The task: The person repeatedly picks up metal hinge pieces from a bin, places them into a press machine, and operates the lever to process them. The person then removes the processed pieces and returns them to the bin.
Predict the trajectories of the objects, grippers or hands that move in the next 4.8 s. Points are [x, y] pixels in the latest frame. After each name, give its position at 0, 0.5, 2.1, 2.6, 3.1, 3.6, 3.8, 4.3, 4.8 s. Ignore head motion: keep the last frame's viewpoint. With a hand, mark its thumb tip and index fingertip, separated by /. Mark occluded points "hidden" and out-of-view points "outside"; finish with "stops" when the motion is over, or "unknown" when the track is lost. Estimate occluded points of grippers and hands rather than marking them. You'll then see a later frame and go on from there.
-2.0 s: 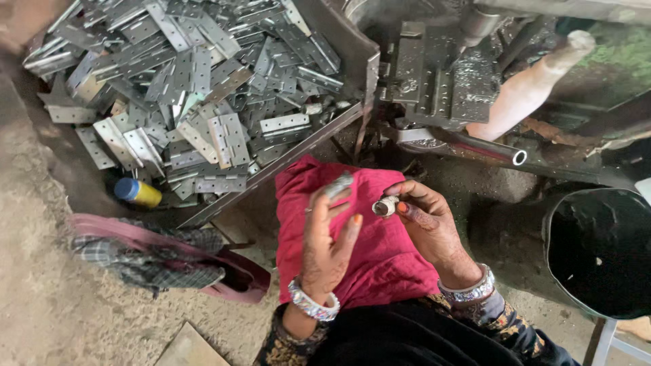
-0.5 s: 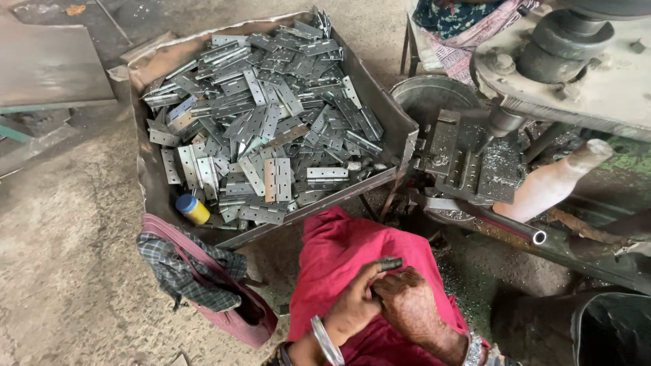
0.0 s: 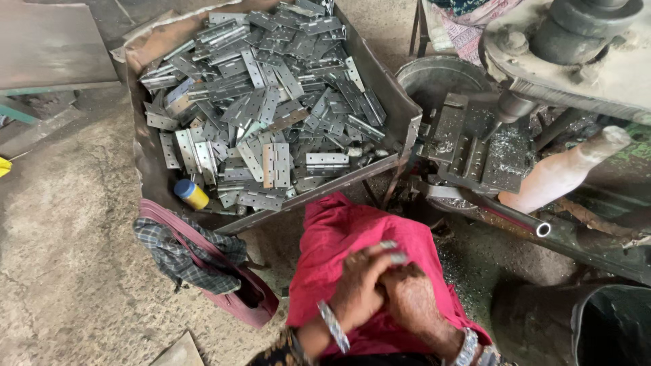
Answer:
metal pipe lever handle: [509, 216] [509, 216] [457, 198] [463, 207] [458, 211] [482, 227] [480, 228] [481, 231] [507, 214]
left hand: [379, 287]/[397, 254] [322, 245]/[373, 214] unknown
right hand: [391, 282]/[396, 262] [403, 305]/[423, 267] [454, 216]/[466, 207] [449, 229]/[460, 224] [455, 233]/[462, 221] [487, 243]/[494, 234] [484, 248]/[493, 235] [481, 249]/[492, 237] [392, 183]/[395, 174]

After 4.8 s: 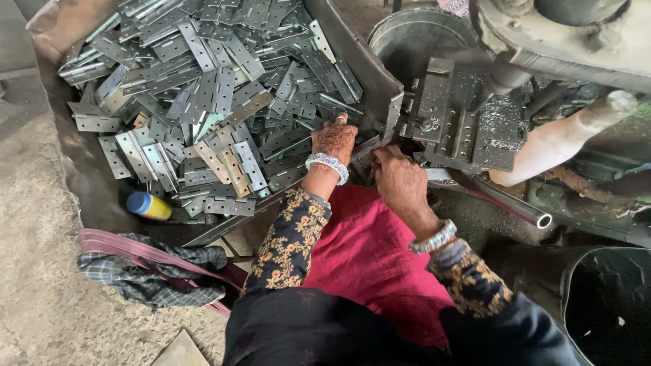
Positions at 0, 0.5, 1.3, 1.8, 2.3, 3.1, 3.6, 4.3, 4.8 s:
left hand: [347, 139]/[353, 135] [342, 135]/[353, 124] [300, 143]/[300, 125] [423, 251]/[436, 223] [431, 274]/[431, 239] [414, 267]/[417, 238] [411, 252]/[405, 227] [225, 224]/[197, 207] [203, 224]/[174, 201]
right hand: [375, 165]/[378, 155] [381, 187]/[371, 180] [358, 141]/[362, 127] [430, 235]/[412, 231] [572, 157]/[567, 156] [552, 140]/[578, 137] [462, 245]/[470, 231] [416, 264]/[417, 246] unknown

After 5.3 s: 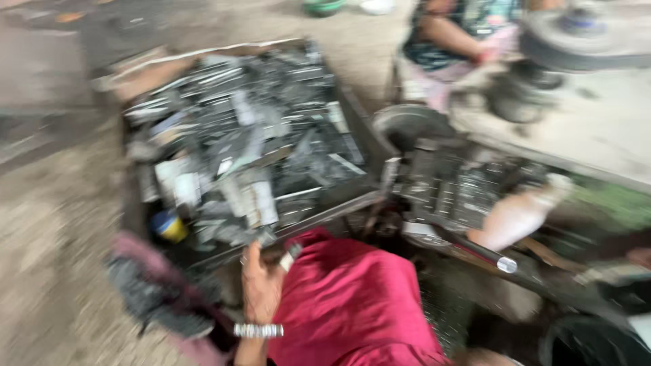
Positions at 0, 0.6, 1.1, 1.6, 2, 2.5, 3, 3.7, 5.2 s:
metal pipe lever handle: [476, 249] [476, 249] [476, 249] [476, 249] [476, 249] [458, 239] [460, 248] [456, 263] [457, 266]
left hand: [291, 262]/[271, 241] [383, 325]/[377, 294] [374, 325]/[377, 297] outside/[408, 362] outside/[425, 353] [403, 308]/[402, 294] [437, 227]/[441, 205] [425, 234]/[418, 222] [293, 193]/[293, 190]
right hand: outside/[385, 350] [463, 289]/[460, 281] [510, 240]/[544, 233] unknown

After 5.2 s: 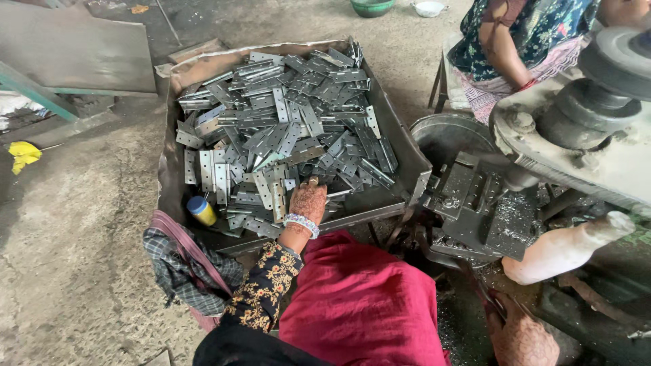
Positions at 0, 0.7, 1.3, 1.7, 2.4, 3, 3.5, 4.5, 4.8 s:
metal pipe lever handle: [484, 294] [484, 296] [484, 296] [483, 296] [478, 295] [473, 289] [472, 289] [477, 281] [480, 281]
steel hinge with holes: [317, 191] [330, 196] [347, 198] [352, 201] [461, 215] [479, 206] [478, 206] [476, 219] [476, 219]
left hand: [320, 194]/[321, 191] [322, 196]/[326, 189] [342, 203]/[339, 183] [343, 223]/[350, 207] [430, 226]/[439, 217] [465, 243]/[456, 225] [471, 245]/[461, 222] [413, 243]/[409, 222] [345, 259]/[343, 243]
right hand: [487, 312]/[496, 292] [487, 312]/[495, 294] [486, 314]/[494, 297] [486, 313]/[494, 298] [480, 313]/[486, 299] [478, 312]/[481, 291] [466, 310]/[478, 290] [479, 291]/[493, 280] [475, 289]/[489, 280]

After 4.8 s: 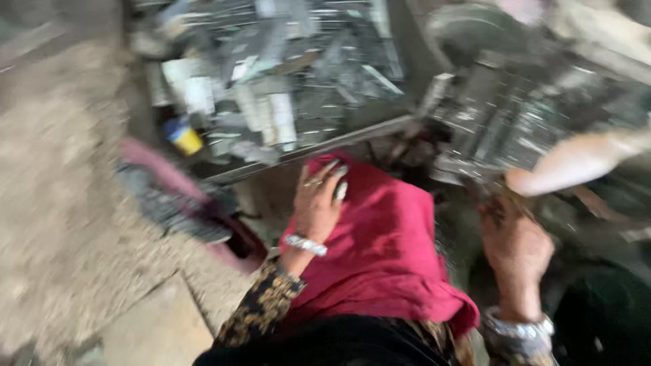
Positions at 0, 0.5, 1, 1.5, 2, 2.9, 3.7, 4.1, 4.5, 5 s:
metal pipe lever handle: [490, 201] [543, 211] [543, 211] [543, 211] [543, 211] [543, 211] [543, 211] [507, 188] [476, 218] [461, 231]
steel hinge with holes: [498, 132] [498, 132] [498, 132] [498, 132] [498, 132] [498, 132] [498, 132] [489, 130] [489, 125] [494, 112]
dark grey finger guard: hidden hidden hidden hidden [585, 196] [493, 254] hidden hidden hidden hidden
left hand: [344, 184]/[342, 167] [399, 273]/[410, 246] [398, 271]/[408, 243] [396, 272]/[405, 250] [398, 272]/[407, 249] [493, 309]/[517, 255] [462, 276]/[468, 212] [474, 163]/[463, 151] [477, 154]/[470, 133] [475, 149]/[472, 132]
right hand: [481, 210]/[496, 200] [504, 271]/[492, 258] [539, 229]/[540, 218] [562, 166]/[562, 162] [586, 196]/[597, 190] [499, 272]/[514, 245] [446, 250]/[452, 246] [497, 183]/[528, 181] [473, 239]/[488, 228] [451, 247]/[469, 248]

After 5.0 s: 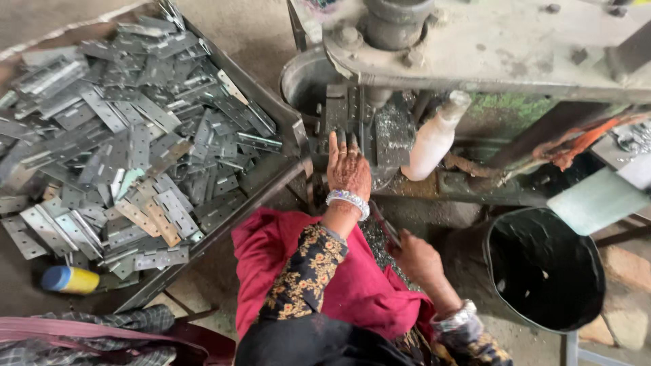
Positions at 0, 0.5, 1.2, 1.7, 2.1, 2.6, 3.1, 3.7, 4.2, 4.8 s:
metal pipe lever handle: [387, 229] [389, 221] [384, 234] [386, 211] [386, 214] [389, 236] [385, 234] [388, 220] [387, 224] [391, 230]
steel hinge with holes: [360, 127] [360, 119] [357, 114] [361, 164] [359, 149] [364, 130] [361, 136] [362, 123] [361, 113] [360, 109]
left hand: [363, 160]/[355, 147] [360, 146]/[353, 133] [358, 135]/[352, 127] [363, 173]/[356, 160] [370, 161]/[356, 155] [364, 153]/[355, 137] [366, 160]/[352, 147] [359, 148]/[354, 139] [361, 137]/[355, 123] [363, 138]/[356, 122]
right hand: [388, 245]/[403, 238] [391, 242]/[406, 238] [386, 252]/[400, 246] [384, 220]/[394, 209] [387, 224]/[394, 212] [385, 248]/[399, 235] [386, 247]/[399, 240] [393, 241]/[404, 234] stops

